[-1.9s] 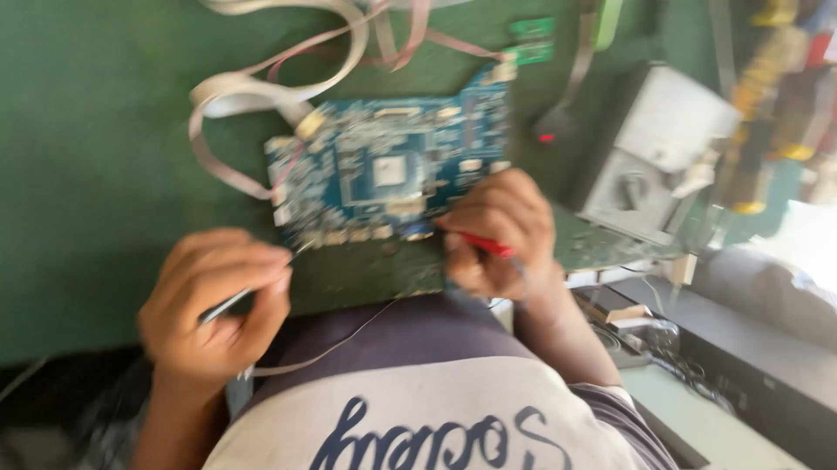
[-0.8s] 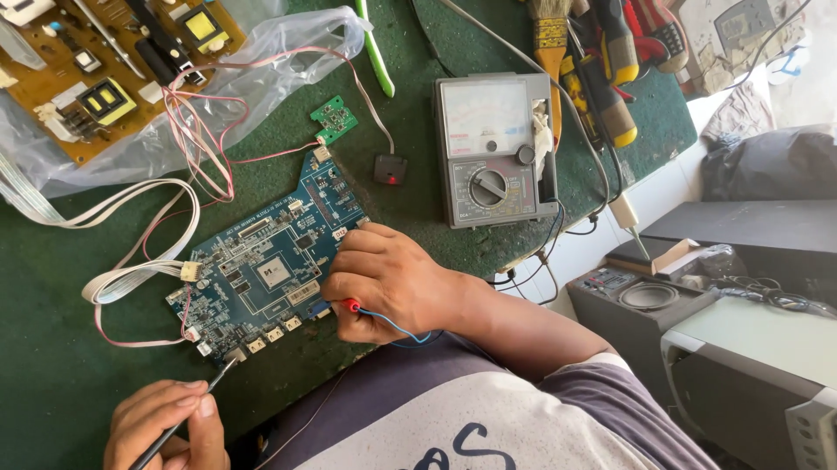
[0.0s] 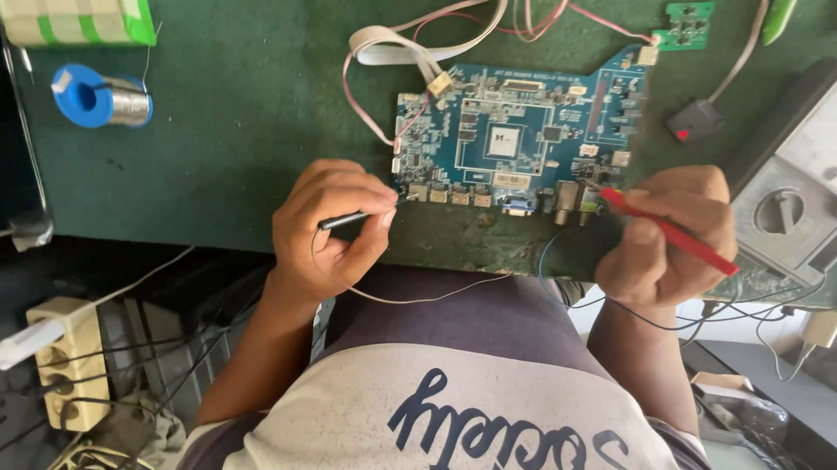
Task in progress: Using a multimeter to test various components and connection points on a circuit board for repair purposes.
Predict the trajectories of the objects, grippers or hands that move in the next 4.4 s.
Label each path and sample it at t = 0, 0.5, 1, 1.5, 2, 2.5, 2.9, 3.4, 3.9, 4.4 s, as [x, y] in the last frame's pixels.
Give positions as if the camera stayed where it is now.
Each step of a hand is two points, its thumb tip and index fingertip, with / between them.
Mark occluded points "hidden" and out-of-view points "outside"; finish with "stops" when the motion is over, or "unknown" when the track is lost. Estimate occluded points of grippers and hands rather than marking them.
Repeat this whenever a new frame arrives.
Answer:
red multimeter probe: [667, 231] [681, 223] [674, 228] [662, 227] [639, 203] [644, 216] [639, 209] [750, 162] [588, 77] [546, 55]
black multimeter probe: [356, 217] [353, 227] [350, 239] [347, 233] [348, 208] [354, 206] [354, 211] [356, 213] stops
left hand: [390, 206]/[386, 205] [382, 216]/[382, 220] [378, 228]/[378, 229] [375, 227]/[382, 216] [381, 207]/[385, 194] [382, 206]/[384, 196] [382, 211]/[384, 199] [386, 216]/[384, 198] [388, 219]/[389, 200] [386, 223]/[394, 197]
right hand: [651, 222]/[641, 203] [666, 214]/[661, 188] [656, 215]/[665, 193] [644, 212]/[655, 199] [627, 186]/[643, 187] [628, 198]/[642, 191] [621, 194]/[629, 184] [727, 160]/[746, 137] [561, 66]/[567, 53] [516, 45]/[521, 56]

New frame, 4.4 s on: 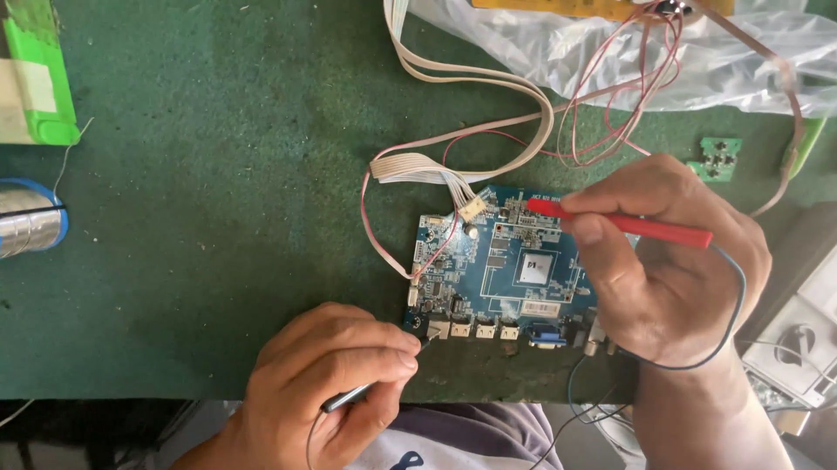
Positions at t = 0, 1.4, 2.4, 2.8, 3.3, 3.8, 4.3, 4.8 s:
red multimeter probe: [617, 222] [634, 220] [604, 223] [591, 219] [580, 216] [575, 215] [625, 213] [620, 225]
black multimeter probe: [366, 384] [367, 375] [367, 375] [363, 374] [360, 375] [354, 381] [345, 351] [338, 331]
left hand: [397, 387]/[409, 358] [403, 361]/[406, 354] [404, 360]/[405, 352] [399, 359]/[403, 354] [398, 358]/[402, 354] [398, 363]/[401, 359] [434, 353]/[449, 315] [415, 284]/[431, 255]
right hand: [584, 209]/[575, 207] [612, 216]/[617, 203] [590, 217]/[581, 208] [576, 215]/[573, 205] [561, 213]/[562, 199] [557, 211]/[556, 203] [618, 206]/[600, 192] [621, 217]/[624, 214]

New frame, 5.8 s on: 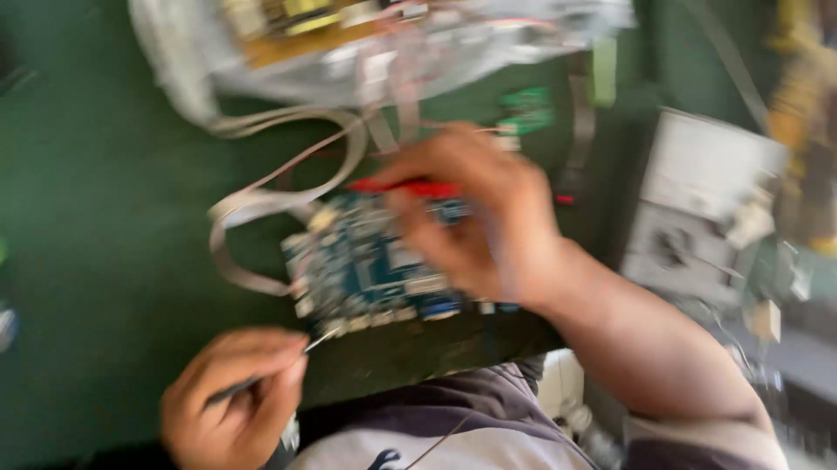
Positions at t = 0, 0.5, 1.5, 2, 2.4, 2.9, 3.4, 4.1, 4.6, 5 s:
red multimeter probe: [405, 188] [373, 227] [354, 248] [359, 254] [359, 221] [372, 215] [727, 289] [709, 304] [712, 284] [735, 288]
black multimeter probe: [259, 377] [248, 380] [237, 386] [249, 387] [276, 367] [290, 357] [254, 380] [266, 384] [269, 387] [273, 398]
multimeter selector knob: [672, 247] [672, 247] [672, 247] [672, 247] [672, 247] [672, 247] [662, 252] [646, 259] [650, 248] [668, 247]
left hand: [296, 363]/[294, 358] [285, 366]/[276, 365] [271, 362]/[265, 363] [283, 376]/[282, 365] unknown
right hand: [395, 192]/[373, 184] [345, 232]/[356, 216] [331, 246]/[337, 237] [332, 249]/[340, 242] [365, 232]/[364, 236] [384, 233]/[374, 228] [660, 232]/[637, 207] [662, 267]/[689, 256] [660, 251]/[696, 243] [676, 248]/[725, 240]

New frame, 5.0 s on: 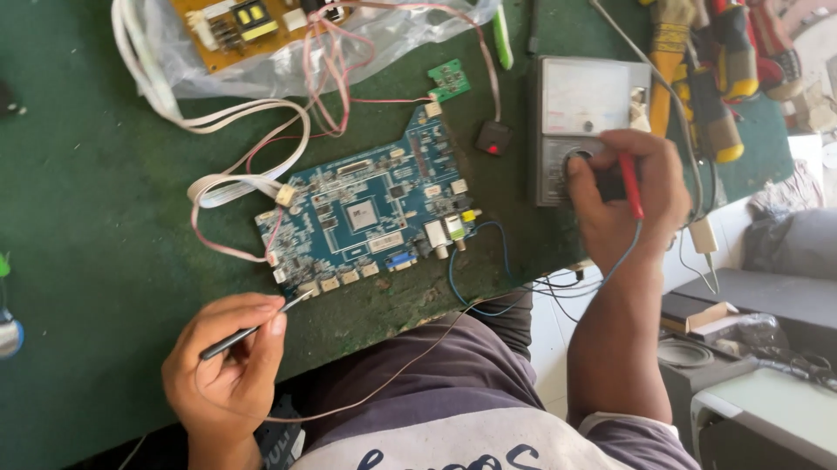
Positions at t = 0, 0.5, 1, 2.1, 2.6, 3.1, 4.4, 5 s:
red multimeter probe: [629, 180] [384, 222] [332, 197] [315, 211] [311, 209] [305, 175] [317, 180] [307, 173]
black multimeter probe: [249, 329] [241, 328] [237, 332] [231, 327] [233, 325] [254, 333] [235, 325] [228, 328]
left hand: [277, 318]/[269, 313] [270, 320]/[265, 315] [268, 315]/[262, 312] [261, 308]/[254, 304] [267, 308]/[259, 301] [280, 327]/[274, 318] [266, 311]/[261, 302] [258, 314]/[250, 308]
right hand: [579, 160]/[610, 141] [346, 225]/[350, 207] [311, 199]/[321, 190] [300, 203]/[297, 202] [298, 202]/[293, 201] [317, 192]/[307, 191] [301, 182]/[300, 178] [286, 174]/[293, 173]

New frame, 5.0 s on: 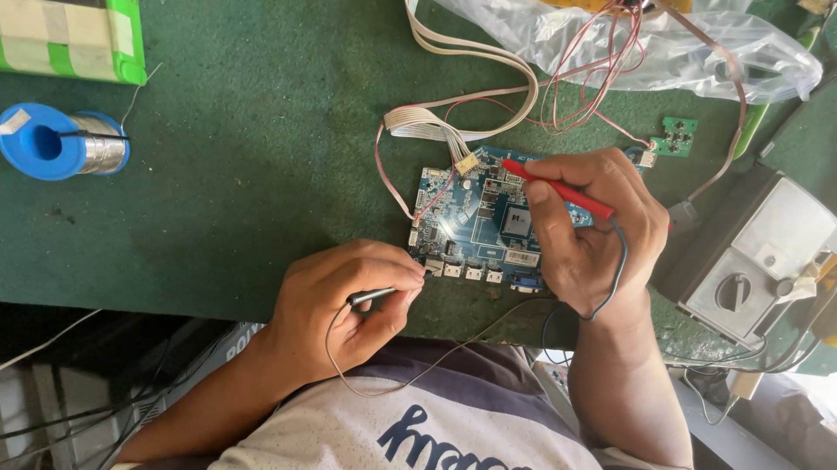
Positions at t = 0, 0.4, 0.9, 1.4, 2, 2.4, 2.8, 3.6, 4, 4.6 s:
red multimeter probe: [556, 188] [551, 184] [549, 183] [562, 192] [573, 195] [593, 200] [585, 199] [565, 196] [553, 197] [548, 195]
black multimeter probe: [381, 291] [381, 291] [382, 291] [387, 295] [366, 285] [399, 298] [375, 301] stops
left hand: [413, 292]/[416, 285] [413, 286]/[415, 282] [413, 287]/[417, 282] [414, 290]/[422, 287] [394, 290]/[392, 279] [425, 298]/[431, 292] [407, 297]/[411, 290] [406, 285]/[408, 285] stops
right hand: [537, 178]/[533, 174] [533, 171]/[527, 170] [532, 171]/[527, 170] [547, 182]/[532, 174] [571, 189]/[566, 190] [573, 190]/[549, 178] [565, 186]/[561, 176] [550, 184]/[545, 178] [533, 184]/[528, 182] [528, 183]/[523, 182]

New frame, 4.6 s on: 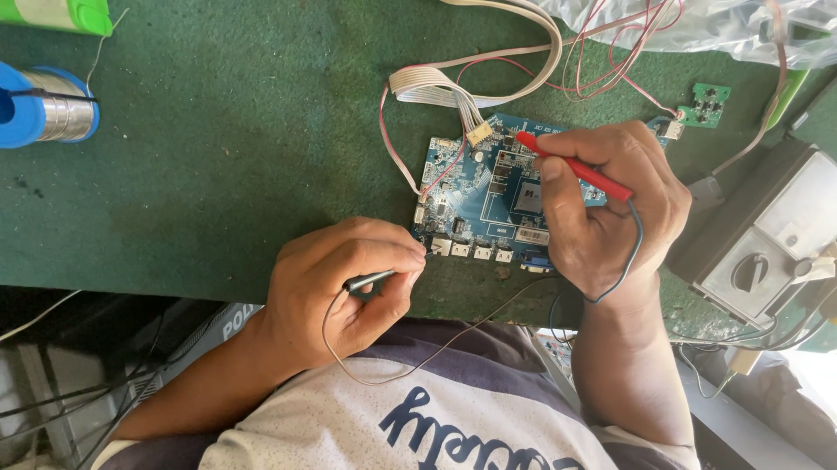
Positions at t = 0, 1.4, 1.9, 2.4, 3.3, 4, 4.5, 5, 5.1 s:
red multimeter probe: [573, 166] [585, 180] [580, 160] [575, 159] [591, 170] [592, 168] [579, 166] stops
black multimeter probe: [379, 275] [385, 272] [380, 268] [379, 268] [386, 271] [394, 267] [380, 265] stops
left hand: [411, 265]/[414, 265] [417, 267]/[416, 259] [416, 264]/[419, 261] [416, 262]/[417, 259] [418, 269]/[419, 259] [422, 265]/[428, 254] [416, 264]/[419, 260] stops
right hand: [551, 151]/[543, 150] [570, 166]/[561, 151] [558, 150]/[550, 144] [557, 147]/[546, 145] [577, 158]/[564, 151] [577, 158]/[559, 145] [555, 162]/[546, 150] [551, 156]/[542, 150] [551, 156]/[543, 150]

